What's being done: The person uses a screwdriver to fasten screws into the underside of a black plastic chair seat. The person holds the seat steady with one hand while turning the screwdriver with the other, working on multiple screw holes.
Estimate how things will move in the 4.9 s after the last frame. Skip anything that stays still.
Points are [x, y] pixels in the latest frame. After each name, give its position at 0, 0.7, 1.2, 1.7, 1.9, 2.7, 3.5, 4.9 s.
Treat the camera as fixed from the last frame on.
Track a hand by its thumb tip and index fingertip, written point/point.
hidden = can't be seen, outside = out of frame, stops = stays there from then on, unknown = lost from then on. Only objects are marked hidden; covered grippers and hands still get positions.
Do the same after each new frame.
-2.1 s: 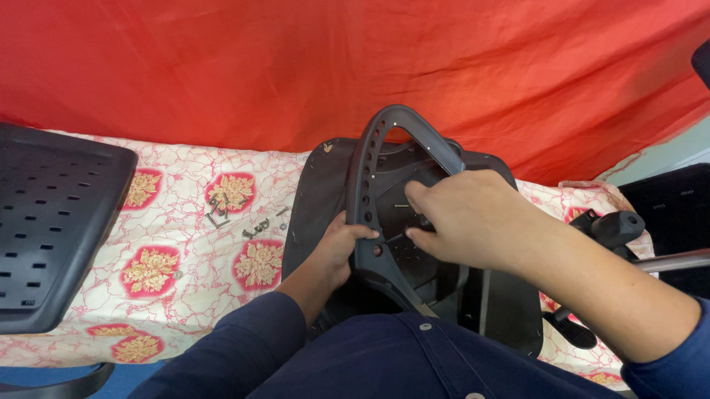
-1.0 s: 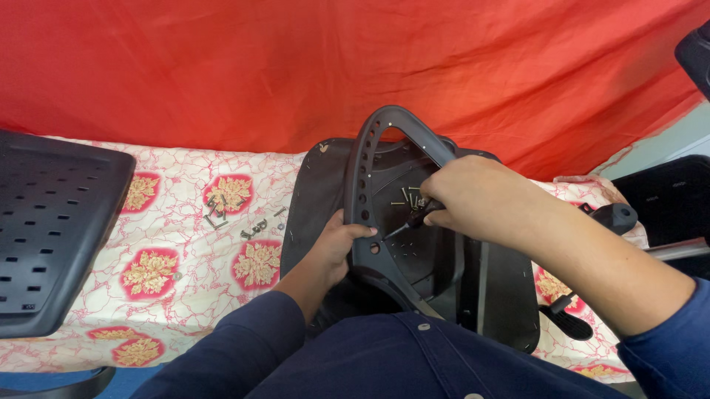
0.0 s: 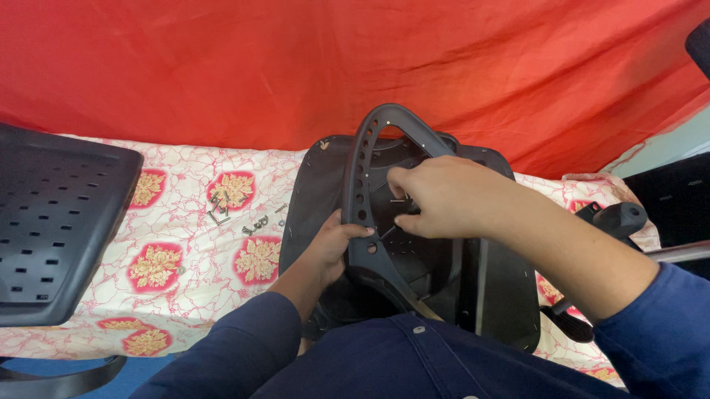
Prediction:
black plastic armrest with holes: [357, 198] [363, 199] [369, 196] [378, 195] [380, 195] [389, 195] [378, 196] [366, 198]
black-handled screwdriver: [406, 213] [424, 228] [418, 225] [425, 225] [432, 219] [447, 211] [435, 220] [416, 221]
left hand: [370, 230]/[364, 215] [375, 231]/[370, 216] [380, 230]/[374, 212] [391, 232]/[383, 211] [395, 230]/[386, 210] [404, 233]/[396, 216] [392, 231]/[386, 211] [378, 232]/[373, 212]
right hand: [409, 224]/[411, 198] [425, 241]/[418, 205] [418, 219]/[435, 210] [427, 210]/[451, 215] [436, 219]/[456, 189] [443, 208]/[460, 171] [442, 204]/[463, 205] [424, 226]/[431, 207]

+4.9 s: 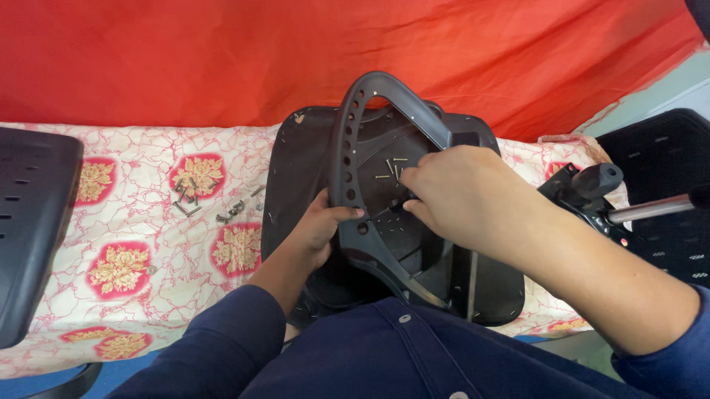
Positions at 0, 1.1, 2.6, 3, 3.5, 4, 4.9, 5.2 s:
black plastic armrest with holes: [345, 177] [329, 185] [334, 183] stops
black-handled screwdriver: [399, 203] [378, 221] [387, 219] [384, 221] [385, 219] [387, 217] [366, 227] [370, 222]
left hand: [359, 213]/[353, 191] [344, 222]/[339, 197] [348, 223]/[347, 194] [349, 225]/[346, 194] [350, 226]/[347, 192] stops
right hand: [408, 208]/[415, 187] [390, 230]/[392, 206] [393, 226]/[392, 191] [416, 217]/[397, 211] [386, 236]/[387, 236] [394, 228]/[401, 202] [388, 228]/[389, 225] [382, 217]/[385, 194]

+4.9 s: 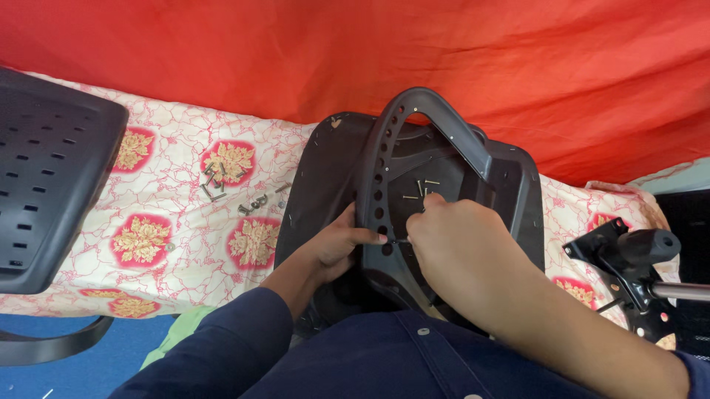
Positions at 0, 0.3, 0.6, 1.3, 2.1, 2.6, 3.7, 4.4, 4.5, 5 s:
black-handled screwdriver: [405, 239] [409, 235] [425, 228] [408, 232] [412, 232] [417, 232] [413, 229] [456, 242] [466, 240] [489, 245]
left hand: [384, 242]/[381, 201] [384, 240]/[380, 200] [387, 238]/[385, 202] [385, 238]/[382, 201] [384, 235]/[384, 203] [384, 237]/[384, 207] [379, 237]/[381, 211] [393, 245]/[376, 198] [396, 252]/[375, 201] [394, 242]/[380, 213]
right hand: [427, 245]/[428, 241] [423, 233]/[429, 210] [456, 226]/[429, 205] [422, 236]/[422, 228] [443, 235]/[435, 229] [426, 231]/[437, 226] [433, 232]/[417, 217] [458, 253]/[473, 241] [469, 251]/[484, 240] [502, 261]/[498, 255]

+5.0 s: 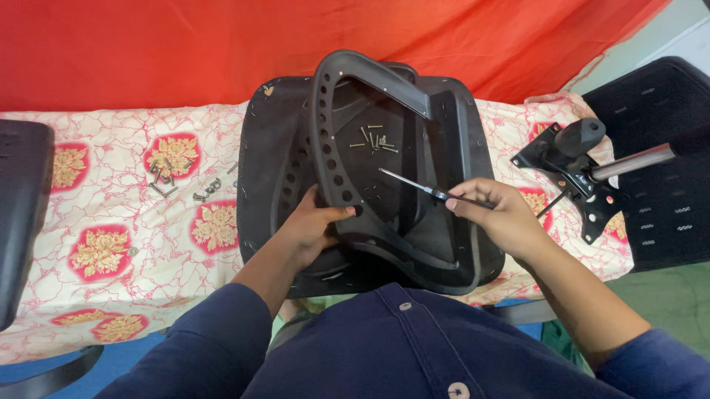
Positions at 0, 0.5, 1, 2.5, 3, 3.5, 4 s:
black plastic armrest with holes: [330, 164] [335, 161] [319, 138] [372, 132] [366, 128] [375, 116] [387, 124]
black-handled screwdriver: [438, 194] [413, 192] [392, 180] [413, 196] [400, 197] [415, 189] [412, 199]
left hand: [348, 213]/[331, 187] [355, 221]/[342, 196] [325, 189]/[339, 186] [360, 201]/[363, 202] [339, 210]/[342, 177] [303, 155]/[323, 166] [299, 157]/[316, 176]
right hand: [452, 206]/[448, 202] [425, 205]/[424, 197] [406, 192]/[407, 188] [422, 208]/[421, 197] [410, 206]/[407, 197] [429, 204]/[430, 185] [427, 205]/[425, 195]

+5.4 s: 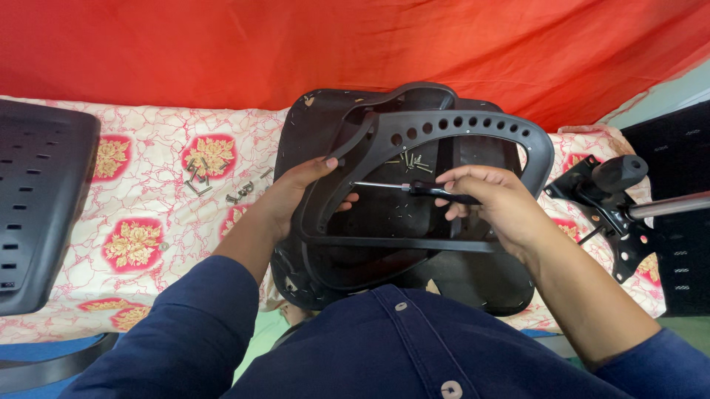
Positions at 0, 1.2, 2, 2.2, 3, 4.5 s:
black plastic armrest with holes: [426, 126] [397, 120] [424, 125] stops
black-handled screwdriver: [419, 188] [385, 168] [426, 179] [419, 183] [434, 182] [406, 187]
right hand: [454, 185]/[439, 184] [393, 171]/[392, 160] [438, 183]/[437, 168] [429, 189]/[432, 178] [455, 197]/[450, 172] [431, 206]/[422, 188]

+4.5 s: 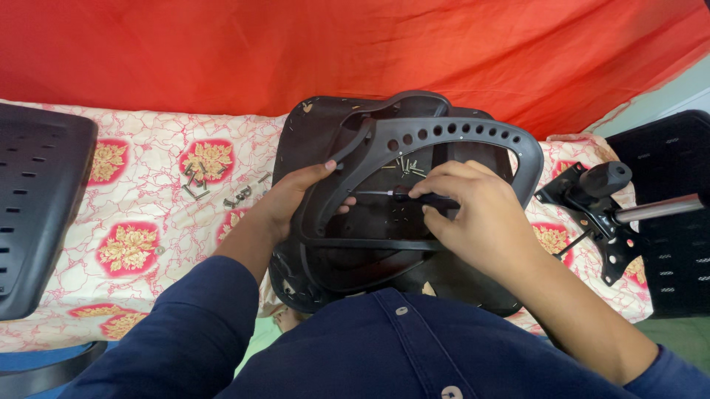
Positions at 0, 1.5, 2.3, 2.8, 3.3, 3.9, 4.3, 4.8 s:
black-handled screwdriver: [404, 194] [399, 176] [399, 175] [395, 176] [394, 185] [396, 178] [400, 180] [411, 186]
left hand: [332, 162]/[348, 178] [333, 164]/[350, 181] [333, 165]/[349, 182] [331, 164]/[349, 181] [331, 164]/[348, 182] [330, 164]/[347, 180] [329, 165]/[346, 181] [331, 183]/[336, 163]
right hand: [428, 213]/[419, 196] [411, 159]/[422, 164] [408, 158]/[421, 162] [404, 163]/[419, 161] [402, 180]/[415, 174] [407, 169]/[417, 166] [416, 172]/[422, 169] [426, 182]/[430, 178]

